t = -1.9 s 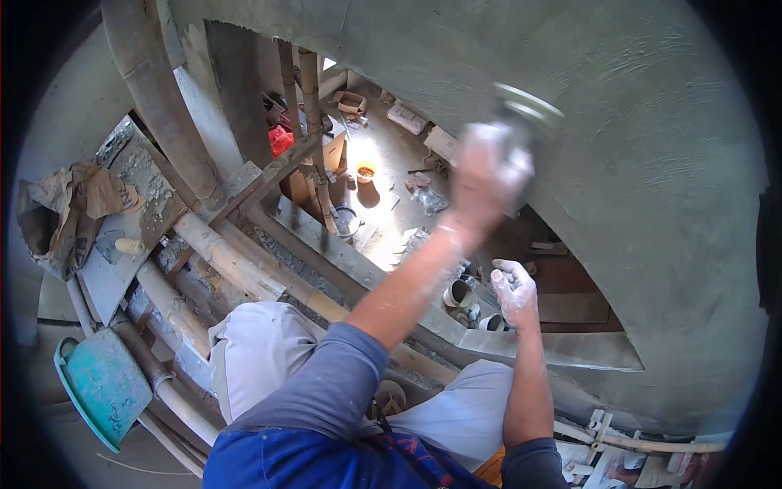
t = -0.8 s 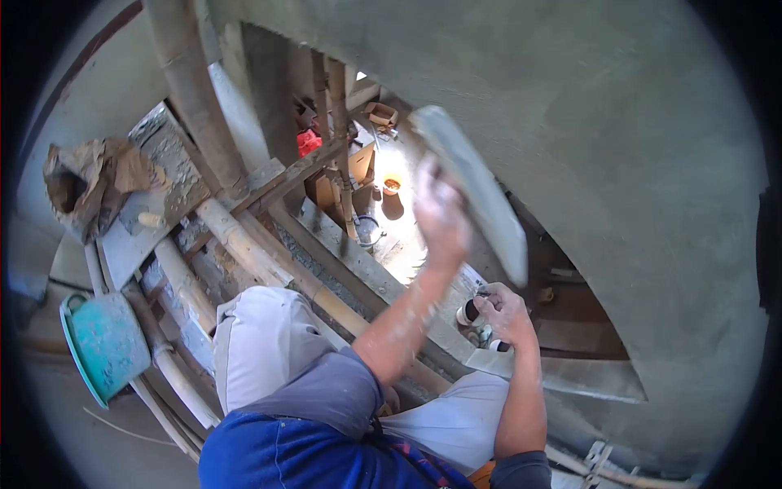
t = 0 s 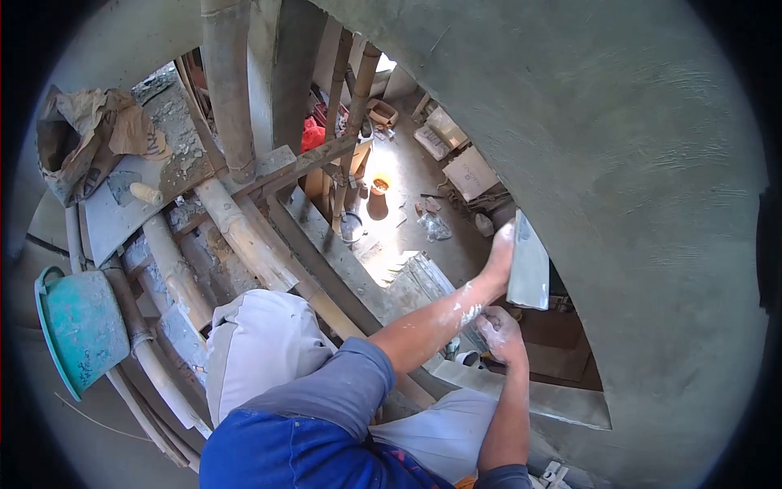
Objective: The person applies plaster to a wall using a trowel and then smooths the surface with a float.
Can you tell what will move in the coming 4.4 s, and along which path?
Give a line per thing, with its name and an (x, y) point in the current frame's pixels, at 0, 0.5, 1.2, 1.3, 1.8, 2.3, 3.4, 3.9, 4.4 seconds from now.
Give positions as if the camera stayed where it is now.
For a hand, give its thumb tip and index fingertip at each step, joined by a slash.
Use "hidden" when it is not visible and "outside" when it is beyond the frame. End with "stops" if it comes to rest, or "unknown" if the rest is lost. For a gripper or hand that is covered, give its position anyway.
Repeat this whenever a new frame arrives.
rectangular plastering float: (529, 262) (547, 312) (533, 281) (471, 176) (483, 192) (453, 145) (549, 321) (497, 279) (498, 312)
left hand: (523, 215)/(538, 218) (548, 267)/(554, 266) (517, 217)/(529, 222) (462, 150)/(482, 159) (456, 151)/(483, 168) (437, 128)/(463, 138) (557, 291)/(562, 288) (496, 253)/(504, 251) (477, 180)/(499, 172)
right hand: (478, 319)/(481, 316) (486, 329)/(494, 317) (481, 317)/(485, 311) (484, 318)/(486, 313) (476, 306)/(480, 300) (489, 315)/(493, 309) (498, 336)/(503, 331) (534, 297)/(503, 297) (505, 321)/(507, 332)

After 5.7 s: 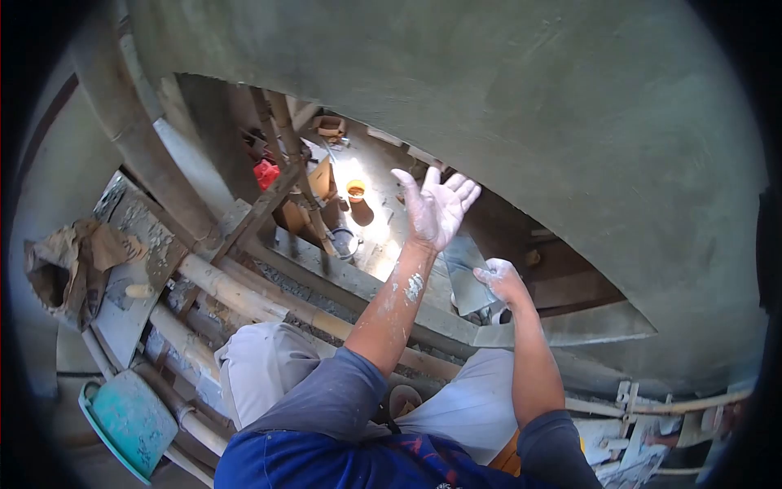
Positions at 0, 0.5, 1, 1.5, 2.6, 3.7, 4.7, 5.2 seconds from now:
rectangular plastering float: (468, 274) (470, 261) (459, 241) (404, 141) (350, 112) (342, 72) (448, 94) (320, 86)
left hand: (390, 171)/(446, 154) (433, 244)/(440, 228) (445, 231)/(442, 208) (399, 135)/(379, 131) (351, 109)/(330, 99) (346, 60)/(325, 51) (443, 90)/(432, 69) (308, 76)/(297, 80)
right hand: (475, 271)/(483, 277) (489, 270)/(476, 262) (485, 247)/(465, 245) (481, 267)/(476, 269) (472, 271)/(471, 272) (458, 268)/(460, 269) (445, 264)/(448, 264) (449, 268)/(450, 269)

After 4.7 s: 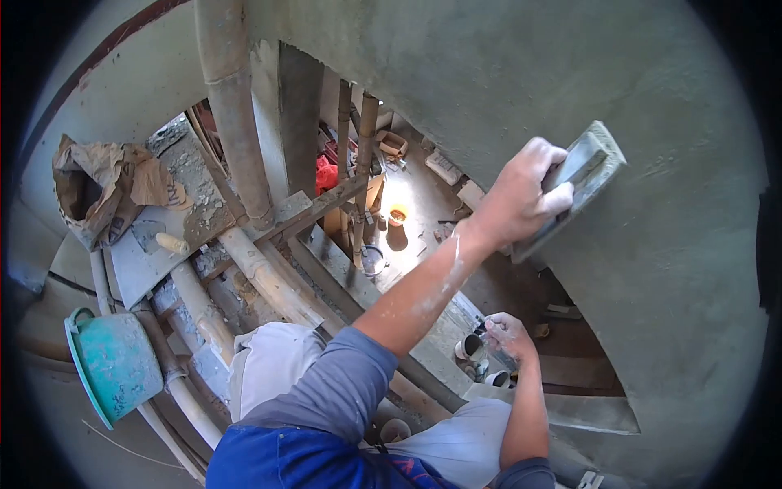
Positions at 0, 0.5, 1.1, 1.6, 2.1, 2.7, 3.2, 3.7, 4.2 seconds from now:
rectangular plastering float: (569, 192) (445, 125) (425, 126) (418, 115) (422, 111) (513, 166) (521, 198) (494, 199) (511, 221)
left hand: (568, 188)/(563, 163) (438, 111)/(422, 109) (411, 112)/(398, 110) (408, 96)/(395, 92) (417, 98)/(401, 93) (514, 163)/(506, 150) (527, 197)/(519, 181) (491, 190)/(477, 176) (514, 218)/(498, 203)
right hand: (487, 325)/(488, 324) (490, 330)/(489, 330) (488, 330)/(488, 330) (497, 330)/(496, 329) (500, 334)/(499, 330) (507, 335)/(508, 333) (512, 346)/(515, 340) (506, 354)/(513, 344) (507, 356)/(513, 348)

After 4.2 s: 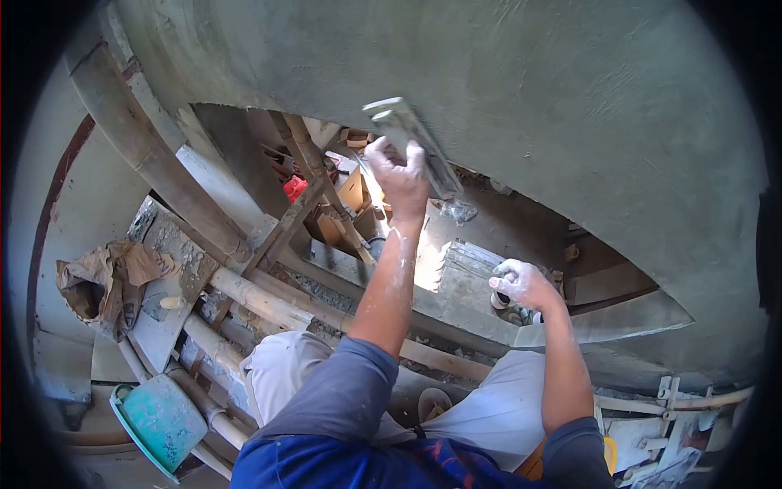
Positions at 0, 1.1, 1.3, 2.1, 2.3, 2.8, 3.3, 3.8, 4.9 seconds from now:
rectangular plastering float: (414, 149) (292, 84) (302, 125) (269, 91) (309, 102) (258, 94) (217, 65) (234, 45) outside
left hand: (415, 145)/(394, 139) (274, 82)/(236, 86) (285, 117)/(258, 119) (253, 86)/(238, 80) (297, 96)/(276, 81) (246, 92)/(236, 71) (208, 58)/(201, 46) (221, 43)/(210, 25) outside
right hand: (493, 287)/(501, 276) (479, 277)/(483, 272) (470, 281)/(476, 275) (455, 271)/(460, 264) (453, 265)/(460, 260) (444, 262)/(450, 253) (498, 268)/(502, 263) (547, 296)/(548, 294) (552, 305)/(554, 302)

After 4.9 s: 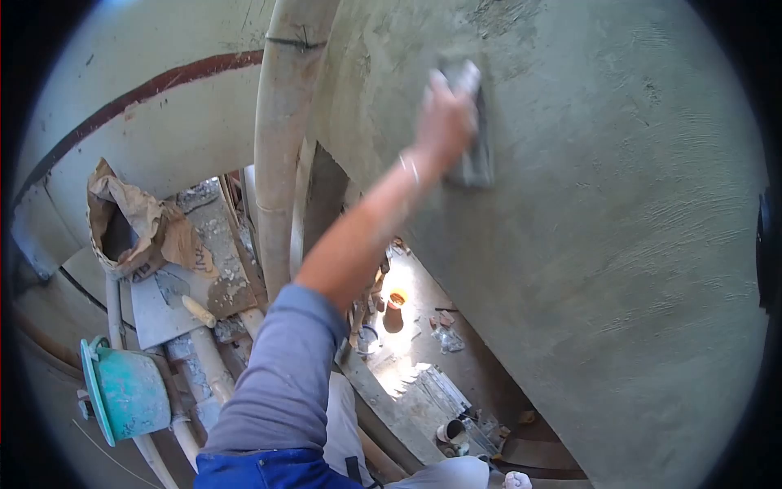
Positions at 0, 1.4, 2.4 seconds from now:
rectangular plastering float: (466, 123) (521, 82) (479, 65)
left hand: (459, 102)/(471, 68) (509, 44)/(530, 22) (476, 37)/(485, 15)
right hand: (507, 470)/(509, 468) (512, 479)/(515, 475) (514, 486)/(517, 482)

